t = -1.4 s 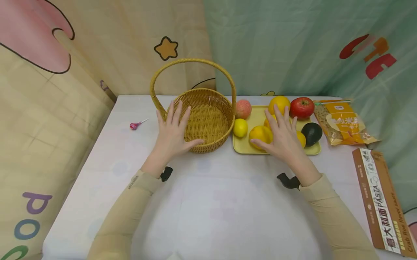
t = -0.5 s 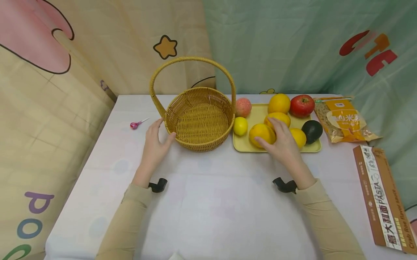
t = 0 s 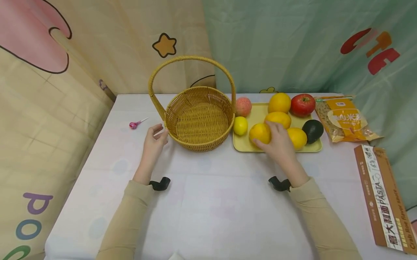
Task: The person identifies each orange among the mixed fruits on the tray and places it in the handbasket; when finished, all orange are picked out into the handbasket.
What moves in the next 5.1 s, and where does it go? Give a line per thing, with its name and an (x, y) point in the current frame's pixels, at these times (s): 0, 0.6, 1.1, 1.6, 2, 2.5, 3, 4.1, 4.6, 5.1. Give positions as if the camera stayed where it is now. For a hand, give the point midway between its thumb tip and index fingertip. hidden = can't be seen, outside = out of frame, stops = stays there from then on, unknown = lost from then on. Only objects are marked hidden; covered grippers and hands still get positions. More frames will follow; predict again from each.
orange: (261, 134) (259, 135) (258, 130) (251, 118) (219, 113) (192, 116) (183, 124) (183, 127) stops
right hand: (260, 131) (258, 134) (259, 130) (251, 117) (219, 112) (190, 114) (180, 122) (203, 118) (250, 118) (292, 124)

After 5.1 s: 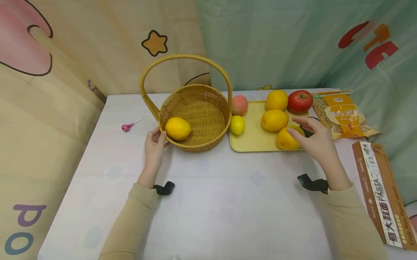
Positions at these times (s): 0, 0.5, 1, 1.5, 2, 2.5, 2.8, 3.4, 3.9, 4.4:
orange: (289, 139) (289, 139) (291, 138) (290, 139) (289, 139) (277, 130) (257, 122) (214, 116) (197, 109) (195, 109)
right hand: (290, 123) (297, 130) (291, 135) (288, 138) (288, 139) (277, 128) (258, 121) (214, 113) (196, 105) (194, 104)

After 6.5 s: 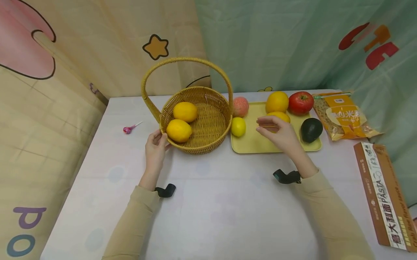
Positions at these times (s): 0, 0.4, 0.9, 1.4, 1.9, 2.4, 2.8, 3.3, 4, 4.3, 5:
orange: (278, 121) (278, 121) (278, 121) (276, 122) (276, 122) (276, 121) (276, 120) (259, 115) (225, 116) (213, 117) (205, 115)
right hand: (257, 124) (274, 123) (280, 118) (277, 117) (275, 119) (277, 119) (277, 117) (262, 112) (225, 114) (213, 115) (204, 114)

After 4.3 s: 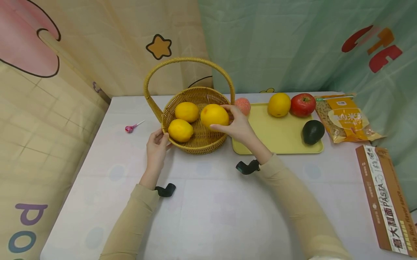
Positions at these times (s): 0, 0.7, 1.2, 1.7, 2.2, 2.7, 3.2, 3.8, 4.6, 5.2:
orange: (214, 117) (207, 115) (208, 116) (209, 118) (209, 120) (210, 130) stops
right hand: (215, 115) (206, 114) (208, 115) (207, 117) (205, 118) (208, 116) (238, 109) (278, 102) (287, 98) (280, 100)

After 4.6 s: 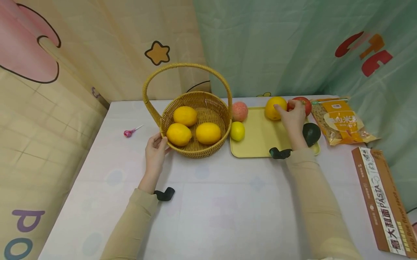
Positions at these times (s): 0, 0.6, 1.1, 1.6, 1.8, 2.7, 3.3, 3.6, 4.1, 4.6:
orange: (276, 108) (273, 108) (272, 108) (275, 104) (274, 103) (235, 118) (210, 117) (204, 109) (207, 111) (208, 115)
right hand: (283, 101) (276, 104) (275, 106) (277, 102) (277, 102) (238, 118) (209, 115) (203, 108) (206, 109) (207, 110)

